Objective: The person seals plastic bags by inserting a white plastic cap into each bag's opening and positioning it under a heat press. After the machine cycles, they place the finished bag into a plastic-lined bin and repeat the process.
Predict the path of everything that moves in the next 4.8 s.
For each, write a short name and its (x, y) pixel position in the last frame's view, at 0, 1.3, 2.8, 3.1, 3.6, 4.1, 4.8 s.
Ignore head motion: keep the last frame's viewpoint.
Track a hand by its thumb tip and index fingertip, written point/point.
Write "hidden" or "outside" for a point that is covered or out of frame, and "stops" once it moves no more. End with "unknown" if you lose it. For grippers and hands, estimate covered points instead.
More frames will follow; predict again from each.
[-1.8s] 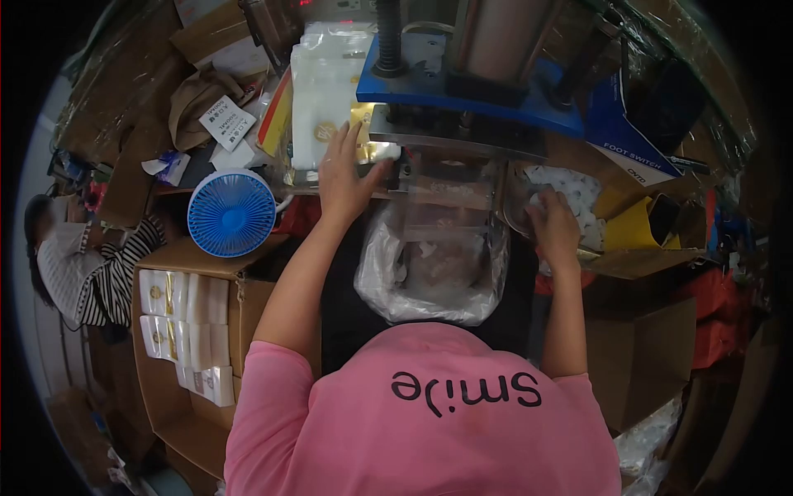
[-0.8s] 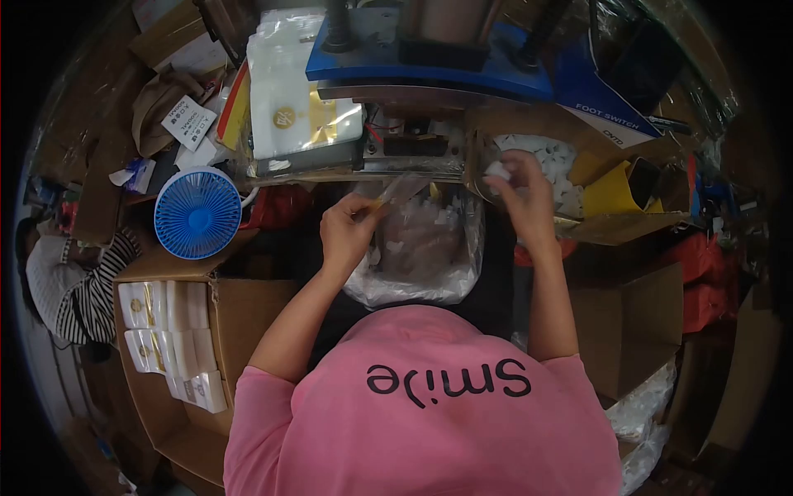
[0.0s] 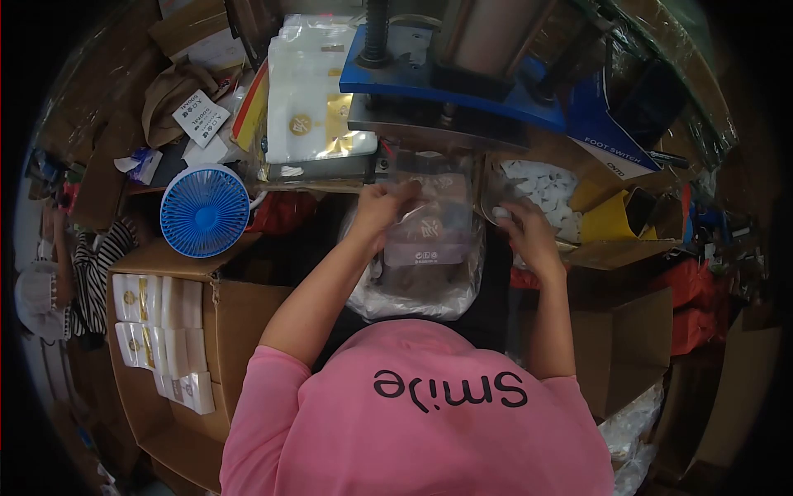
clear plastic bag with gold print: (318, 122) (426, 216) hidden hidden hidden hidden hidden
clear plastic bag with gold print: hidden (321, 122) (427, 220) (426, 210) (427, 197) hidden hidden
clear plastic bag with gold print: hidden hidden (320, 121) (320, 121) (323, 155) (421, 246) (442, 185)
white plastic spout cap: (501, 213) (431, 151) hidden hidden hidden hidden hidden
white plastic spout cap: hidden hidden hidden (525, 195) (518, 178) (438, 213) hidden
left hand: (418, 182)/(419, 194) (420, 193)/(418, 206) (417, 203)/(414, 211) (415, 189)/(412, 198) (317, 183)/(318, 177) (403, 248)/(403, 246) (363, 158)/(347, 140)
right hand: (505, 222)/(507, 206) (511, 181)/(518, 170) (495, 186)/(502, 170) (523, 197)/(528, 188) (519, 194)/(522, 183) (440, 218)/(440, 201) (500, 184)/(501, 172)

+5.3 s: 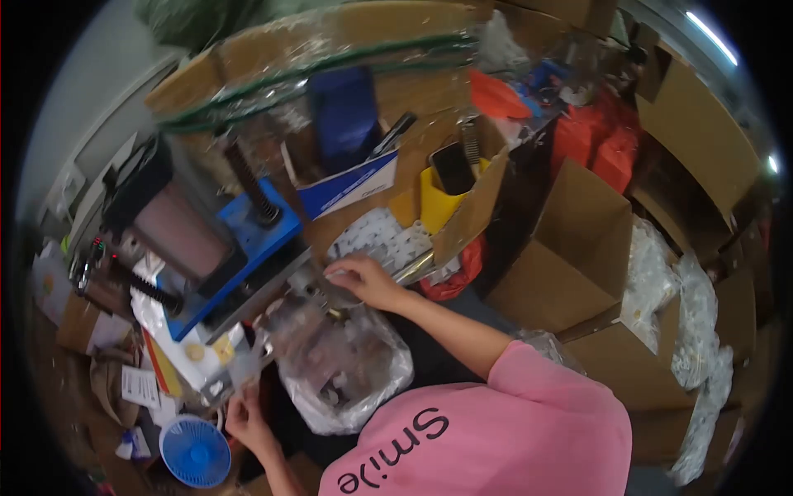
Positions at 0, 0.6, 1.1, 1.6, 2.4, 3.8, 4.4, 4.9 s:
clear plastic bag with gold print: (245, 366) (305, 361) (296, 352) (296, 352) hidden hidden hidden hidden
clear plastic bag with gold print: hidden (201, 346) (201, 346) (228, 355) (230, 354) (309, 347) (297, 333) hidden
clear plastic bag with gold print: hidden hidden hidden hidden hidden (199, 348) (212, 364) (282, 387)
white plastic spout cap: (337, 273) (282, 318) hidden hidden hidden hidden hidden hidden
white plastic spout cap: hidden hidden hidden hidden hidden hidden (343, 253) (302, 342)
left hand: (249, 390)/(251, 389) (292, 357)/(301, 361) (251, 340)/(250, 336) (243, 377)/(230, 361) (244, 377)/(229, 362) (290, 348)/(298, 351) (253, 370)/(225, 356) (295, 386)/(296, 384)
right hand: (333, 282)/(328, 272) (312, 322)/(300, 297) (338, 266)/(331, 243) (340, 269)/(336, 257) (345, 367)/(319, 347) (325, 288)/(319, 260) (347, 262)/(341, 251) (307, 348)/(302, 335)

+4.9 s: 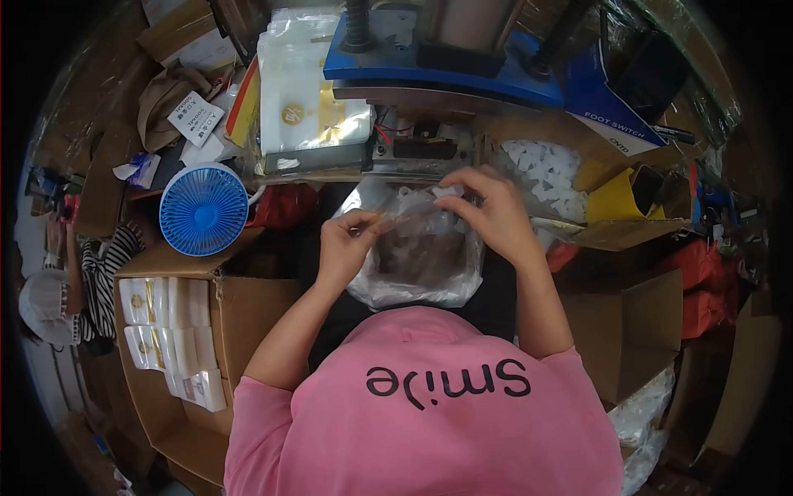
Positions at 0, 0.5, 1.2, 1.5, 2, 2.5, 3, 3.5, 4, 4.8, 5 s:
clear plastic bag with gold print: (409, 217) (423, 204) (425, 178) (425, 178) hidden hidden hidden hidden hidden hidden hidden
clear plastic bag with gold print: (312, 110) (312, 110) (322, 143) (379, 176) (424, 216) (425, 200) (425, 185) hidden hidden hidden hidden
clear plastic bag with gold print: hidden hidden hidden (314, 110) (314, 110) (314, 110) (333, 154) (424, 229) (423, 200) hidden hidden
clear plastic bag with gold print: hidden hidden hidden hidden hidden hidden hidden (312, 107) (312, 107) (420, 231) (422, 207)
white plastic spout cap: (446, 192) (430, 142) (428, 140) (427, 140) hidden hidden hidden hidden hidden hidden hidden
white plastic spout cap: hidden hidden (520, 176) (506, 167) (441, 176) hidden hidden hidden hidden hidden hidden
white plastic spout cap: hidden hidden hidden hidden hidden hidden (514, 178) (437, 190) hidden hidden hidden
white plastic spout cap: hidden hidden hidden hidden hidden hidden hidden hidden (500, 166) (429, 200) (432, 159)
left hand: (379, 224)/(381, 222) (407, 188)/(409, 193) (335, 184)/(328, 154) (352, 195)/(348, 198) (413, 220)/(411, 225) (406, 169)/(406, 177) (325, 183)/(324, 178) (409, 226)/(408, 228) (410, 164)/(408, 171) (391, 229)/(392, 227) (404, 202)/(406, 209)
right hand: (446, 202)/(450, 186) (473, 171)/(483, 141) (517, 180)/(520, 170) (506, 174)/(510, 159) (448, 191)/(445, 171) (525, 205)/(528, 192) (514, 182)/(517, 171) (442, 199)/(439, 181) (509, 169)/(514, 156) (430, 206)/(426, 189) (452, 180)/(451, 160)

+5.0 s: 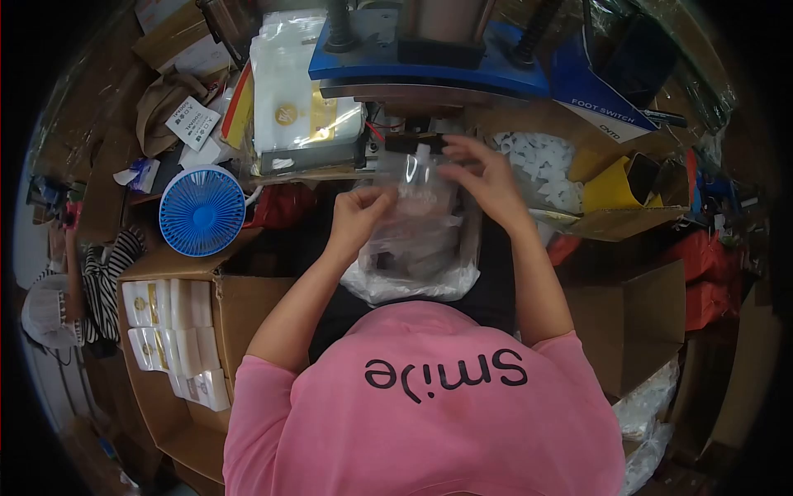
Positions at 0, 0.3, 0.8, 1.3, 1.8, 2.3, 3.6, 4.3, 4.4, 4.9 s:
clear plastic bag with gold print: (415, 201) (423, 192) (418, 181) hidden hidden hidden hidden hidden hidden hidden
clear plastic bag with gold print: (306, 110) (306, 110) (306, 139) (410, 227) (420, 192) (415, 187) hidden hidden hidden hidden
clear plastic bag with gold print: hidden hidden hidden (302, 107) (302, 107) (310, 144) (419, 185) hidden hidden hidden
clear plastic bag with gold print: hidden hidden hidden hidden hidden hidden (304, 116) (416, 230) (414, 228) (410, 201)
white plastic spout cap: hidden hidden (495, 159) (420, 194) hidden hidden hidden hidden hidden hidden
white plastic spout cap: hidden hidden hidden hidden hidden hidden hidden (421, 200) (432, 194) (415, 140)
left hand: (396, 196)/(398, 204) (403, 158)/(404, 171) (306, 173)/(307, 160) (391, 228)/(394, 226) (402, 158)/(406, 167) (302, 172)/(302, 162) (336, 164)/(318, 128) (395, 235)/(391, 231) (397, 235)/(395, 232) (407, 189)/(406, 196)
right hand: (441, 173)/(440, 153) (497, 161)/(500, 151) (497, 163)/(498, 153) (425, 198)/(417, 181) (505, 189)/(506, 177) (520, 177)/(513, 162) (502, 174)/(496, 155) (429, 205)/(425, 188) (438, 205)/(433, 190) (468, 158)/(470, 144)

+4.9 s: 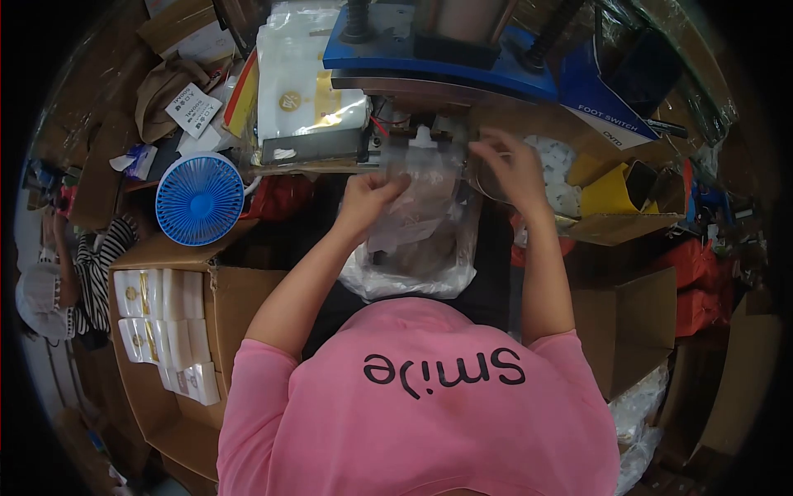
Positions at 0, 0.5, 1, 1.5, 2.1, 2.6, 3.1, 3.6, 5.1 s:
clear plastic bag with gold print: (310, 99) (310, 99) (382, 175) (418, 197) (422, 179) hidden hidden hidden hidden
clear plastic bag with gold print: hidden hidden (309, 99) (309, 99) (318, 131) (407, 215) (425, 186) (419, 175) hidden
clear plastic bag with gold print: hidden hidden hidden hidden hidden (309, 97) (309, 97) (319, 138) (421, 171)
white plastic spout cap: hidden (495, 158) (454, 166) (421, 131) hidden hidden hidden hidden hidden
white plastic spout cap: hidden hidden hidden hidden (513, 161) (425, 199) hidden hidden hidden
left hand: (410, 185)/(409, 192) (347, 128)/(330, 113) (360, 200)/(359, 196) (402, 177)/(402, 186) (328, 169)/(323, 143) (385, 225)/(384, 221) (407, 157)/(409, 167) (323, 167)/(309, 137) (336, 170)/(322, 132)
right hand: (472, 157)/(474, 143) (491, 163)/(493, 153) (464, 169)/(465, 153) (491, 150)/(497, 132) (509, 165)/(507, 152) (432, 206)/(432, 192) (504, 152)/(507, 139) (498, 162)/(501, 146) (505, 164)/(507, 151)

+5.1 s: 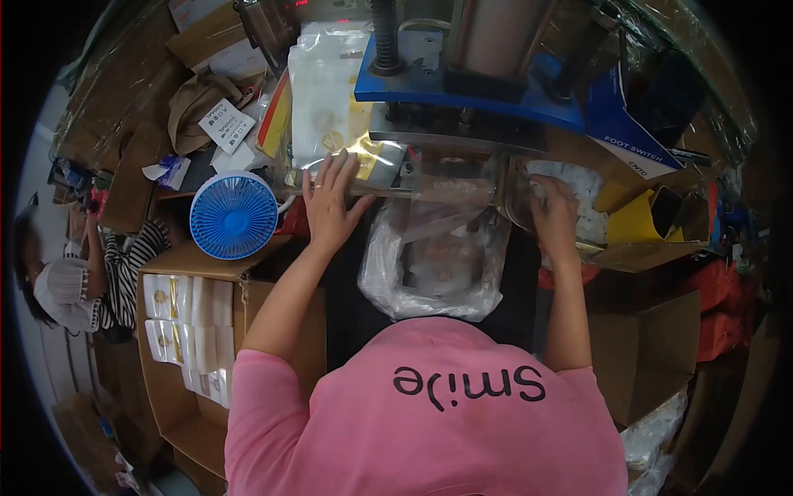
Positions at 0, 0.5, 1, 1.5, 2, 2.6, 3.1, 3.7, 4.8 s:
clear plastic bag with gold print: (351, 149) (417, 205) (447, 229) (448, 203) (448, 203) hidden hidden hidden hidden
clear plastic bag with gold print: hidden (342, 121) (342, 121) (342, 121) (367, 173) (453, 238) (447, 220) (453, 195) hidden
clear plastic bag with gold print: hidden hidden hidden hidden hidden (342, 123) (342, 123) (342, 123) (454, 216)
white plastic spout cap: (538, 192) (514, 192) (456, 170) hidden hidden hidden hidden hidden hidden
white plastic spout cap: hidden hidden hidden hidden (556, 186) (481, 191) (457, 159) hidden hidden
left hand: (368, 195)/(354, 157) (396, 222)/(395, 217) (431, 215)/(433, 219) (403, 160)/(397, 145) (357, 198)/(360, 193) (431, 231)/(433, 229) (436, 200)/(438, 203) (370, 175)/(352, 138) (437, 185)/(442, 193)
right hand: (533, 192)/(536, 179) (510, 199)/(514, 187) (488, 191)/(495, 168) (541, 227)/(542, 215) (553, 194)/(553, 179) (478, 201)/(479, 188) (500, 179)/(505, 162) (537, 186)/(539, 179) (543, 179)/(550, 166)

